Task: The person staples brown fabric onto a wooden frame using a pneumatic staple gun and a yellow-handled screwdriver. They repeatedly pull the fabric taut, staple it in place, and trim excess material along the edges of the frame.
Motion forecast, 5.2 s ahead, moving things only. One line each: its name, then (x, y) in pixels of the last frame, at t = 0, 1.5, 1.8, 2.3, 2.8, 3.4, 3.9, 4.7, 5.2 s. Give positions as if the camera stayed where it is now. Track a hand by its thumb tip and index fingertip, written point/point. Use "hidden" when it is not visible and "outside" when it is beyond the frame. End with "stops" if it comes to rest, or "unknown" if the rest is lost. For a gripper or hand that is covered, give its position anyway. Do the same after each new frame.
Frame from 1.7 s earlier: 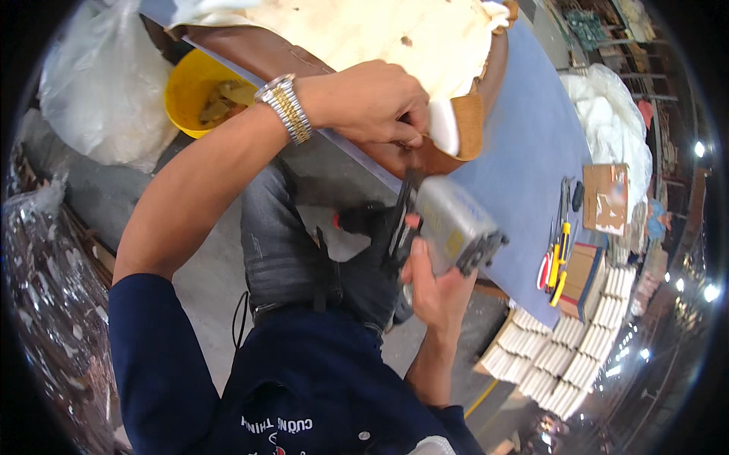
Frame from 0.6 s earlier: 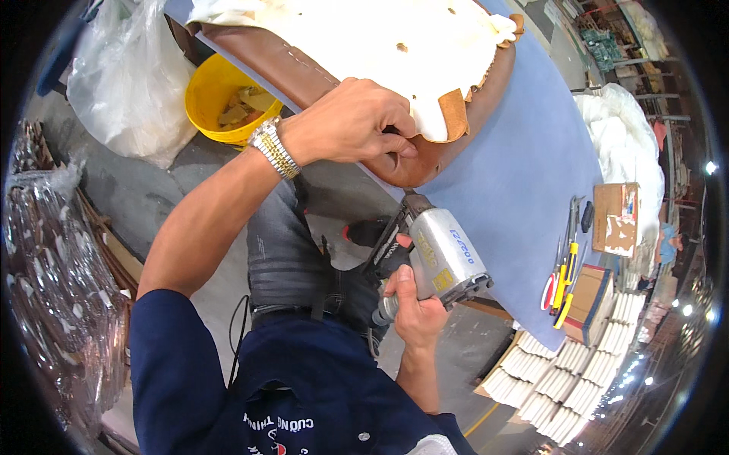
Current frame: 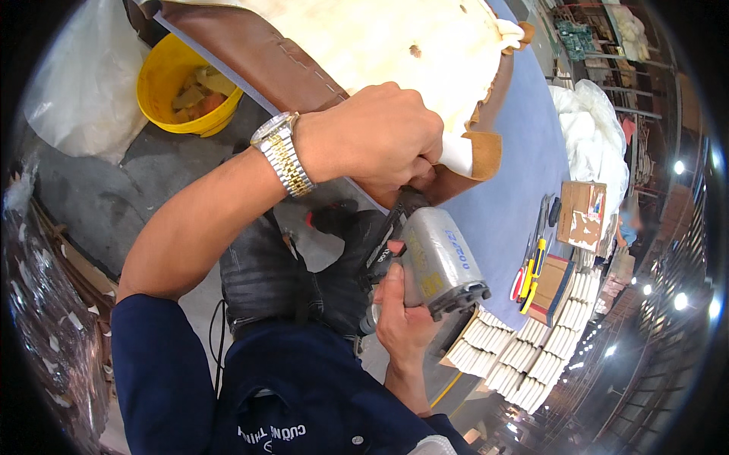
silver pneumatic staple gun: (428, 262) (428, 303) (416, 289) (408, 269) (419, 252) (427, 292) (394, 298) (391, 289) (396, 265)
wooden seat panel with brown leather cover: (370, 63) (377, 60) (377, 55) (373, 55) (370, 56) (380, 55) (391, 65) (361, 57) (360, 51)
left hand: (420, 165)/(411, 161) (385, 176)/(364, 138) (400, 165)/(383, 146) (406, 155)/(389, 145) (404, 155)/(381, 147) (401, 166)/(364, 135) (403, 167)/(357, 134) (404, 144)/(362, 135) (403, 148)/(367, 143)
right hand: (393, 268)/(418, 239) (389, 299)/(405, 266) (377, 285)/(395, 251) (374, 271)/(399, 241) (384, 265)/(406, 233) (392, 286)/(396, 258) (365, 303)/(370, 280) (366, 283)/(387, 258) (368, 270)/(391, 238)

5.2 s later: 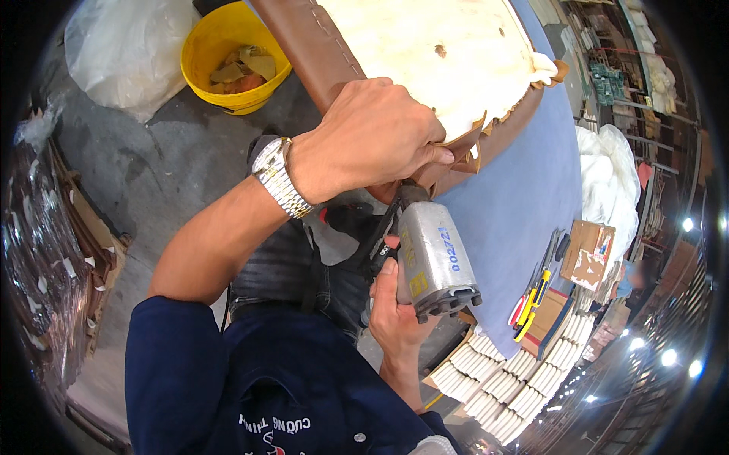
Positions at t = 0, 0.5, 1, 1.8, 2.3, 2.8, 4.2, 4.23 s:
silver pneumatic staple gun: (426, 257) (437, 257) (407, 295) (432, 271) (513, 229) (502, 248) stops
yellow-handled screwdriver: (544, 278) (544, 278) (544, 278) (544, 278) (544, 278) (544, 278) (541, 297) (540, 296)
wooden seat panel with brown leather cover: (419, 59) (426, 72) (435, 57) (425, 56) (427, 49) (437, 58) (441, 19) (440, 21)
left hand: (443, 155)/(410, 144) (436, 168)/(402, 159) (433, 155)/(379, 102) (430, 147)/(369, 116) (434, 140)/(384, 115) (451, 169)/(434, 136) (334, 64)/(332, 42) (334, 65)/(332, 43)
right hand: (387, 266)/(417, 237) (401, 269)/(407, 249) (384, 302)/(387, 282) (399, 287)/(424, 256) (502, 247)/(517, 234) (514, 288)/(523, 284) (526, 300)/(536, 297) (525, 299)/(535, 296)

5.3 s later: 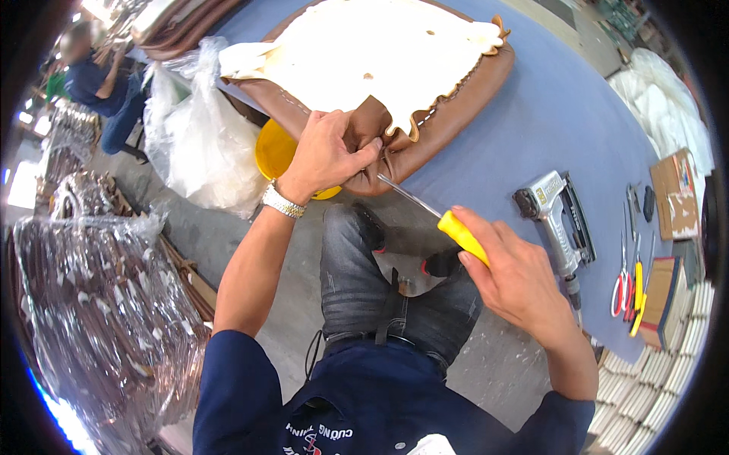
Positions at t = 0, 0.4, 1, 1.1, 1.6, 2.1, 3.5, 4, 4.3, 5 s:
silver pneumatic staple gun: (558, 222) (558, 222) (558, 222) (558, 222) (558, 222) (558, 222) (558, 222) (565, 225) (449, 233) (450, 252)
yellow-handled screwdriver: (449, 224) (398, 198) (381, 160) (394, 170) (415, 221) (413, 225) (605, 243) (603, 247) stops
wooden seat panel with brown leather cover: (370, 77) (361, 83) (359, 86) (362, 90) (357, 86) (361, 83) (360, 81) (347, 81) (351, 83) (357, 87)
left hand: (366, 146)/(354, 130) (374, 141)/(363, 127) (380, 153)/(374, 135) (383, 158)/(380, 135) (368, 137)/(365, 122) (363, 137)/(359, 125) (383, 157)/(348, 140) (388, 137)/(347, 145) (393, 136)/(359, 147) (392, 140)/(369, 146)
right hand: (468, 260)/(463, 212) (451, 250)/(429, 213) (459, 244)/(431, 202) (457, 247)/(435, 210) (423, 242)/(425, 218) (422, 232)/(410, 215) (598, 252)/(610, 233) (546, 234)/(552, 230) (418, 259)/(433, 231) (413, 263)/(418, 237)

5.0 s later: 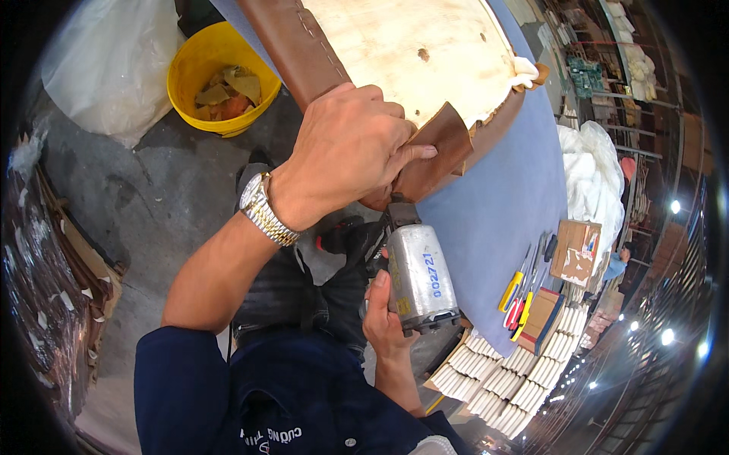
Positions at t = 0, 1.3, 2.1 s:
wooden seat panel with brown leather cover: (408, 66) (429, 70) (414, 65)
left hand: (420, 156)/(383, 145) (398, 151)/(367, 119) (400, 140)/(359, 123)
right hand: (373, 277)/(390, 255) (383, 296)/(386, 284) (389, 286)/(410, 257)

